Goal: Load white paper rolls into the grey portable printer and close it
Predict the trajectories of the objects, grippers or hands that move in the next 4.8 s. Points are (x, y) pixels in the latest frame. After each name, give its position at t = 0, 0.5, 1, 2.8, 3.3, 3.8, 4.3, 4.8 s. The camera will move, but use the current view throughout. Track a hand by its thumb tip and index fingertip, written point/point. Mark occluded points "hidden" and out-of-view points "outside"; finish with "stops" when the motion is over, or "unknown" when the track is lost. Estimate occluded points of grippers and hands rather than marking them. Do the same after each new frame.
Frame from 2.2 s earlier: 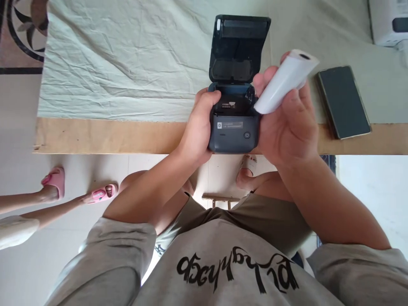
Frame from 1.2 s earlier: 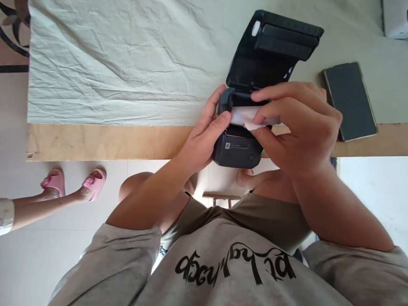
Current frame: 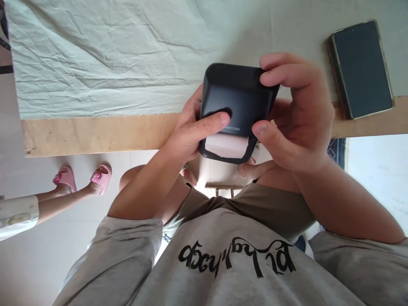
grey portable printer: (236, 110) (236, 107) (238, 106) (235, 101) (235, 99) (235, 103) stops
white paper roll with narrow core: (226, 145) (239, 138) (229, 134) (371, 39) (319, 61) stops
white paper roll with wide black core: (276, 74) (276, 74) (276, 74) (276, 74) (276, 74) (281, 80) (289, 99) (304, 85)
left hand: (230, 102)/(234, 88) (221, 89)/(230, 84) (212, 94)/(225, 95) (206, 74)/(223, 55) (208, 70)/(223, 53) (210, 71)/(226, 54) (208, 72)/(223, 54) (213, 73)/(225, 56)
right hand: (252, 130)/(258, 82) (251, 123)/(258, 79) (244, 133)/(255, 74) (292, 89)/(292, 58) (310, 81)/(352, 17) (267, 88)/(268, 64) (279, 110)/(281, 83) (283, 106)/(333, 37)

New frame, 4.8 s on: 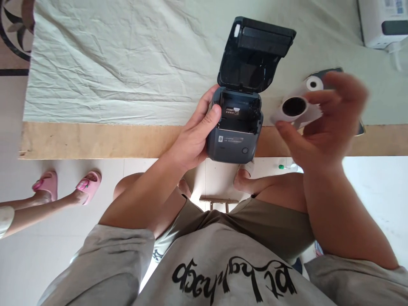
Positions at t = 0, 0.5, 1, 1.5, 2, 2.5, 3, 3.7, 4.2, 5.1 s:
grey portable printer: (235, 121) (235, 122) (238, 122) (240, 125) (238, 119) (236, 114) (230, 115) (236, 117) (235, 122) (228, 116)
white paper roll with wide black core: (293, 110) (247, 106) (240, 126) (234, 155) (238, 141) (236, 142) (226, 139) (241, 117) (245, 123) (272, 111)
left hand: (219, 96)/(229, 83) (225, 103)/(225, 82) (235, 136)/(223, 85) (236, 129)/(228, 86) (218, 101)/(232, 104) (213, 89)/(236, 83) (208, 93)/(226, 106) (229, 102)/(236, 101) (232, 108)/(243, 108) (209, 102)/(224, 107)
right hand: (276, 126)/(312, 79) (255, 116)/(249, 109) (276, 117)/(291, 74) (250, 134)/(251, 95) (253, 120)/(255, 87) (251, 129)/(263, 79) (241, 136)/(255, 83) (278, 98)/(279, 94) (245, 134)/(248, 114) (264, 127)/(284, 90)

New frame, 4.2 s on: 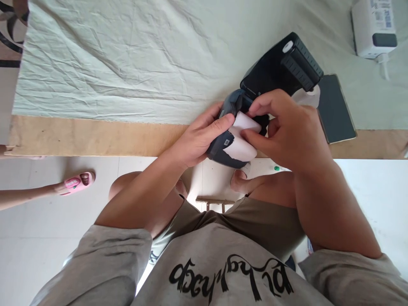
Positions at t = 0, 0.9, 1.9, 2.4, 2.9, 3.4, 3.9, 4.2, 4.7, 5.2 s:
grey portable printer: (237, 123) (230, 117) (236, 116) (232, 119) (236, 117) (240, 119) (239, 122) (239, 124) (242, 121) (243, 122)
white paper roll with narrow core: (309, 98) (309, 98) (311, 99) (252, 110) (241, 124) (240, 141) (232, 153) (235, 151) (238, 144) (236, 145)
white paper roll with wide black core: (247, 124) (274, 113) stops
left hand: (235, 109)/(245, 110) (212, 103)/(226, 108) (217, 101)/(230, 108) (226, 102)/(235, 102) (239, 134)/(221, 82) (235, 134)/(230, 84) (241, 126)/(238, 109) (242, 125)/(238, 109) (214, 97)/(237, 106) (212, 96)/(235, 110)
right hand: (246, 135)/(249, 116) (264, 129)/(285, 95) (298, 110)/(328, 74) (255, 122)/(253, 97) (248, 147)/(253, 135) (286, 128)/(298, 96) (248, 141)/(257, 104) (247, 140)/(255, 107) (255, 141)/(261, 113) (254, 141)/(275, 100)

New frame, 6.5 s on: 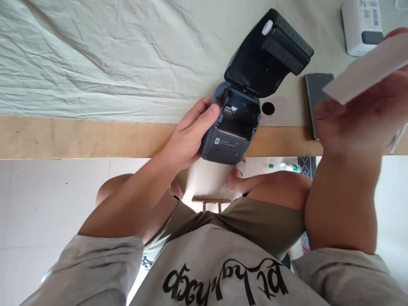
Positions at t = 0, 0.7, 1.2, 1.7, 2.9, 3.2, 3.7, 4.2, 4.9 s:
white paper roll with narrow core: (367, 70) (300, 98) (311, 99) stops
white paper roll with wide black core: (268, 110) (268, 110) (266, 112) (270, 121) (308, 108) (250, 109) (238, 126) (233, 146) (230, 143)
left hand: (223, 98)/(233, 108) (216, 97)/(234, 105) (221, 96)/(232, 103) (220, 100)/(234, 109) (221, 103)/(232, 108) (229, 111)/(232, 106) (236, 135)/(224, 88) (236, 126)/(225, 89) (215, 106)/(226, 113)
right hand: outside/(377, 49) (287, 112)/(314, 78) (259, 126)/(265, 111) (263, 135)/(262, 113) (280, 130)/(321, 92) (252, 123)/(252, 108) (255, 140)/(255, 134) (251, 129)/(258, 90) (263, 119)/(260, 92)

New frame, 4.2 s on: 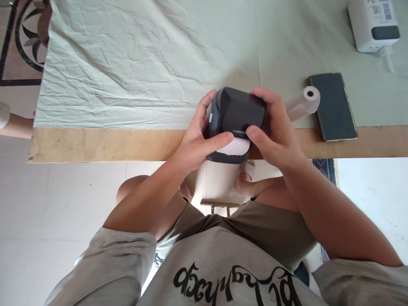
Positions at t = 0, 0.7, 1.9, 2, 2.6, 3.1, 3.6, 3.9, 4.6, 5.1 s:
white paper roll with narrow core: (303, 103) (303, 103) (303, 103) (303, 103) (303, 103) (303, 103) (303, 103) (303, 103) (295, 106) (310, 97)
white paper roll with wide black core: (233, 148) (230, 145) (233, 129) (236, 119) (241, 123) (278, 120) (275, 118) (271, 116) stops
left hand: (234, 130)/(224, 96) (214, 112)/(225, 118) (216, 112)/(225, 115) (223, 116)/(228, 112) (228, 117)/(237, 113) (227, 116)/(237, 113) (218, 110)/(229, 112) (213, 109)/(226, 114) (220, 109)/(231, 109) (223, 110)/(232, 110)
right hand: (249, 132)/(255, 95) (260, 121)/(258, 97) (256, 123)/(265, 91) (275, 102)/(278, 89) (245, 124)/(240, 119) (274, 133)/(277, 101) (257, 128)/(266, 115) (266, 131)/(279, 102) (284, 116)/(301, 82) (298, 111)/(327, 77)

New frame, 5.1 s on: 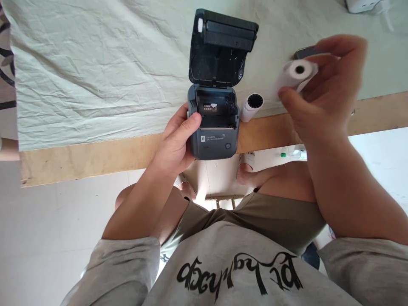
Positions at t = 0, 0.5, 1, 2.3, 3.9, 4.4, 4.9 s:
white paper roll with narrow core: (293, 78) (226, 106) (215, 127) (218, 149) (214, 123) (220, 121) (290, 72)
left hand: (197, 108)/(209, 106) (198, 113)/(206, 106) (208, 130)/(191, 87) (208, 133)/(198, 93) (195, 110)/(205, 115) (196, 111)/(208, 109) (188, 106)/(202, 107)
right hand: (282, 95)/(309, 52) (225, 115)/(223, 100) (215, 145)/(218, 145) (245, 127)/(244, 103) unknown

